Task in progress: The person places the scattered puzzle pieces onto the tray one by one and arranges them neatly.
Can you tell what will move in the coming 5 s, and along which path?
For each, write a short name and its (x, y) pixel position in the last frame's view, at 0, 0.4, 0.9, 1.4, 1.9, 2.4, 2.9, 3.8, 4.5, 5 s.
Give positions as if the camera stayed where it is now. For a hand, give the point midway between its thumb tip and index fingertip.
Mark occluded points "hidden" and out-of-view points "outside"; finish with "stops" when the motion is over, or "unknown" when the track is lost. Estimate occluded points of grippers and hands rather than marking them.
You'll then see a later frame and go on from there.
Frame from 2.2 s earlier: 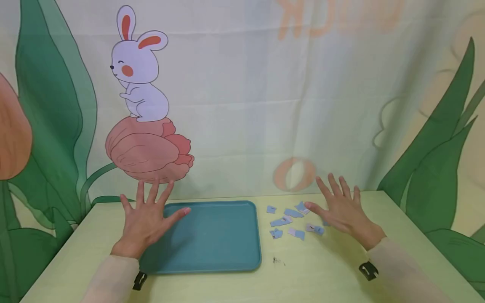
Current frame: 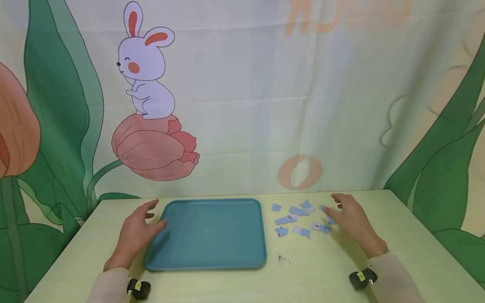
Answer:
jagged light blue paper puzzle piece: (327, 214) (327, 214) (328, 212) (325, 212) (325, 211) (324, 211) (325, 212) (322, 204) (294, 196) (273, 194)
left hand: (169, 206) (167, 209) (166, 215) stops
right hand: (321, 198) (321, 205) (322, 209) (324, 211) (324, 210) (324, 211) (326, 213) (322, 207) (296, 198) (275, 196)

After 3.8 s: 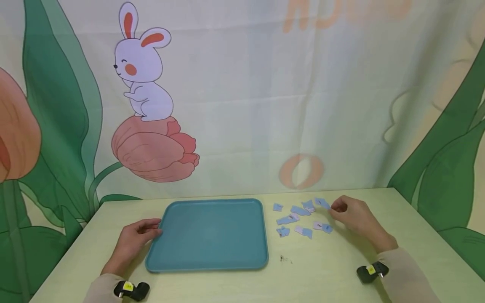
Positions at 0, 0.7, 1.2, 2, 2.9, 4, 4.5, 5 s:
jagged light blue paper puzzle piece: (324, 204) (296, 196) (274, 194) (234, 199) (201, 204) (183, 213) stops
right hand: (324, 206) (297, 198) (277, 196) (240, 199) (211, 202) (195, 209) stops

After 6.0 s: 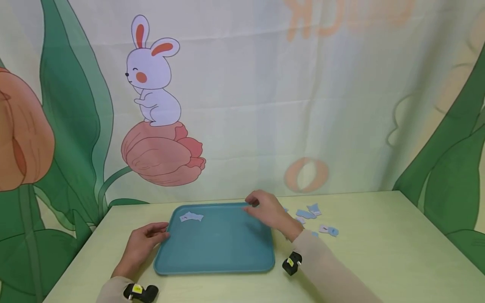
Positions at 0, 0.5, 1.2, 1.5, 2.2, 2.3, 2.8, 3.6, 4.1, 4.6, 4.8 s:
tapered light blue paper puzzle piece: (306, 215) (306, 215) (306, 215) (306, 215) (303, 214) (303, 214) (303, 214) (303, 210) (300, 207) (285, 205) (274, 205)
right hand: (245, 201) (270, 200) (292, 198) (299, 202) (302, 211) (302, 211) (302, 212) (302, 208) (299, 204) (285, 203) (275, 203)

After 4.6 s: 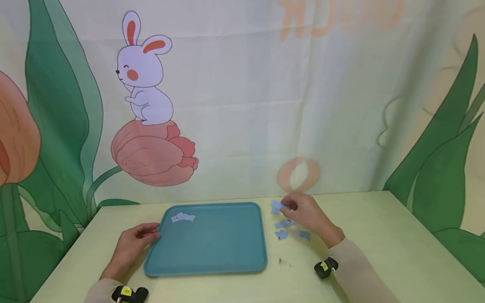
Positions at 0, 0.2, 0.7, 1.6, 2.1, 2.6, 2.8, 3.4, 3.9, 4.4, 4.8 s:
tapered light blue paper puzzle piece: (278, 205) (267, 205) (245, 202) (223, 200) (214, 204) (211, 210) (209, 213) stops
right hand: (278, 203) (268, 204) (248, 200) (227, 197) (218, 201) (216, 206) (214, 208) (209, 211) (212, 208) (222, 197) (241, 193)

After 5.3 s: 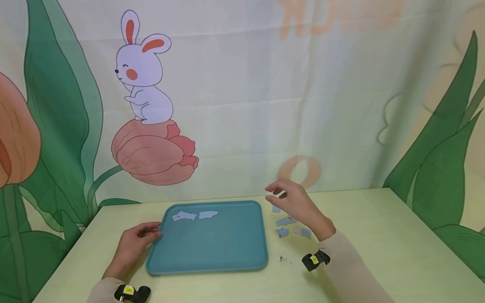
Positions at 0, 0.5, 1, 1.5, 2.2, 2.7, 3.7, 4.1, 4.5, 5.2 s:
long blue and pink paper puzzle piece: (286, 221) (286, 221) (286, 221) (286, 221) (285, 220) (285, 219) (284, 216) (281, 211) (265, 207) (245, 206)
right hand: (264, 192) (275, 195) (283, 202) (287, 210) (287, 214) (289, 214) (287, 212) (284, 208) (270, 205) (251, 203)

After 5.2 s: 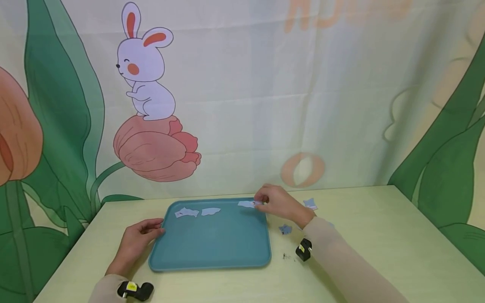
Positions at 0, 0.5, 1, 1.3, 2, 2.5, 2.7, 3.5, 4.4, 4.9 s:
long blue and pink paper puzzle piece: (249, 204) (240, 207) (235, 210) stops
right hand: (254, 200) (246, 203) (242, 205) (239, 205) (238, 204) (239, 204) (242, 202) (271, 195) (298, 192) (304, 195)

